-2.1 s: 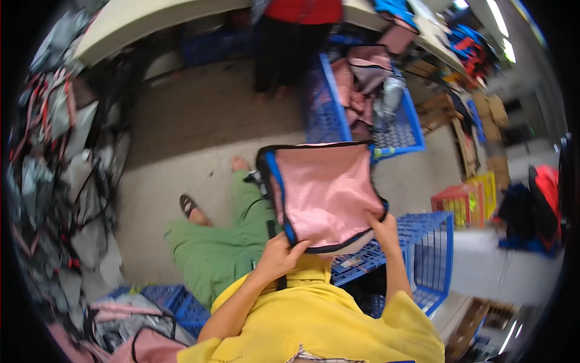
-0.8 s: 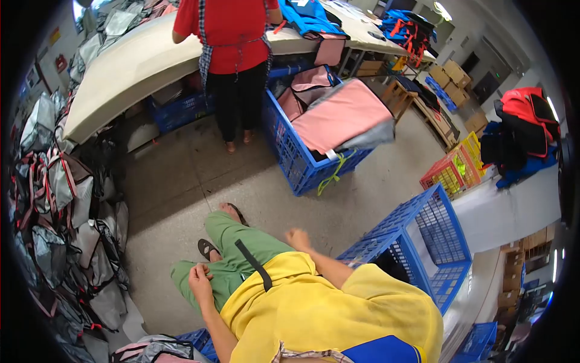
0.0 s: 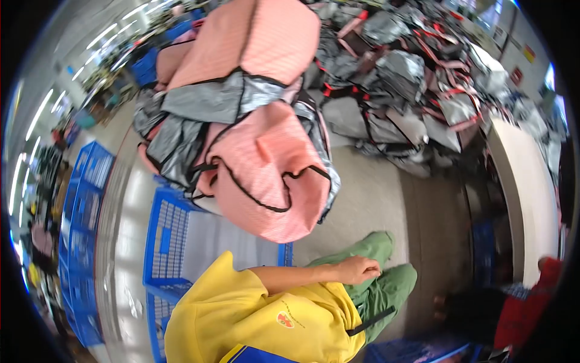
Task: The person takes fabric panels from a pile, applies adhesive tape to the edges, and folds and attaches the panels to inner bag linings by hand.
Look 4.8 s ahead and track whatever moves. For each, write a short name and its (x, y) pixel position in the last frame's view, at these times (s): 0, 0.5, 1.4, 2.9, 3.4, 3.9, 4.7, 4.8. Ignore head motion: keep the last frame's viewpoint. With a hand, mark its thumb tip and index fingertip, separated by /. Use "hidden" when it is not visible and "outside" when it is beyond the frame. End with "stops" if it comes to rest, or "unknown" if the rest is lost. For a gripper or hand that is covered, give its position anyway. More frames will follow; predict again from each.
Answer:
pink fabric bag with silver lining: (243, 56) (249, 45) outside (386, 227) (383, 226) (380, 229) (378, 232) (374, 231)
left hand: (377, 277)/(376, 273) (276, 39)/(247, 32) unknown
right hand: (369, 317)/(367, 317) (409, 314)/(405, 314) (405, 338)/(401, 336) (389, 295)/(384, 292) (387, 295)/(384, 289) stops

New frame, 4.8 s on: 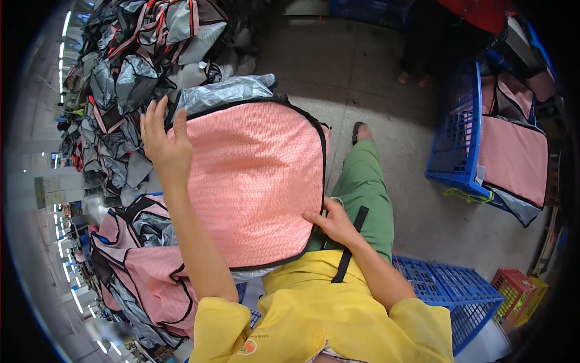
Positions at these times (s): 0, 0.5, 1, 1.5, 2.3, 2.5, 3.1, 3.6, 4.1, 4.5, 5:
pink fabric bag with silver lining: (248, 181) (257, 179) (263, 175) (263, 173) (271, 175) (271, 176) (269, 178) (266, 178) (265, 181) (264, 181) (260, 183)
left hand: (176, 118)/(161, 106) (188, 136)/(184, 137) (195, 132)/(189, 140) (199, 133)/(192, 138) (206, 133)/(200, 141) (204, 132)/(199, 142) (199, 136)/(203, 124) (199, 139)/(203, 124) (198, 143)/(201, 128) (198, 156)/(201, 142) (199, 196)/(202, 192)
right hand: (304, 215)/(307, 201) (347, 145)/(350, 140) (319, 132)/(315, 140) (319, 134)/(317, 140) (316, 115)/(318, 138) (315, 121)/(310, 138) (338, 130)/(334, 144) (341, 127)/(333, 139) (345, 128)/(335, 137) (347, 128)/(338, 138) (348, 130)/(340, 141)

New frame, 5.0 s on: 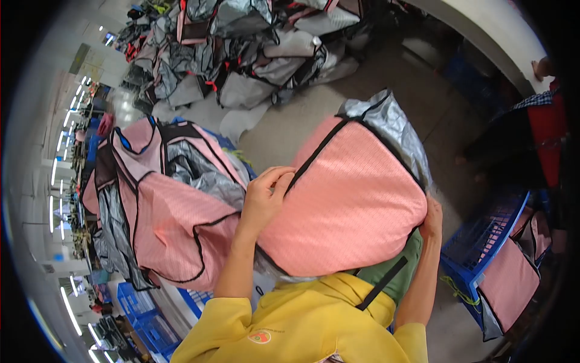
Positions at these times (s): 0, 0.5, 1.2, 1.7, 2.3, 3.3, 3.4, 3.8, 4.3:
pink fabric bag with silver lining: (346, 193) (360, 192) (360, 190) (360, 191) (360, 191) (362, 200) (362, 200) (361, 202) (368, 209)
left hand: (291, 174)/(293, 170) (345, 125)/(341, 130) (341, 132)/(343, 131) (337, 140)/(345, 129) (344, 136)/(343, 130) (359, 178)/(357, 178) (358, 176)/(357, 180) (359, 179)/(360, 180) (366, 188)/(367, 176)
right hand: (429, 191)/(417, 196) (427, 197)/(415, 200) (425, 195)/(414, 199) (425, 195)/(414, 198) (427, 195)/(415, 198) (378, 166)/(380, 163) (376, 160)/(377, 167) (378, 162)/(375, 173) (383, 165)/(379, 176)

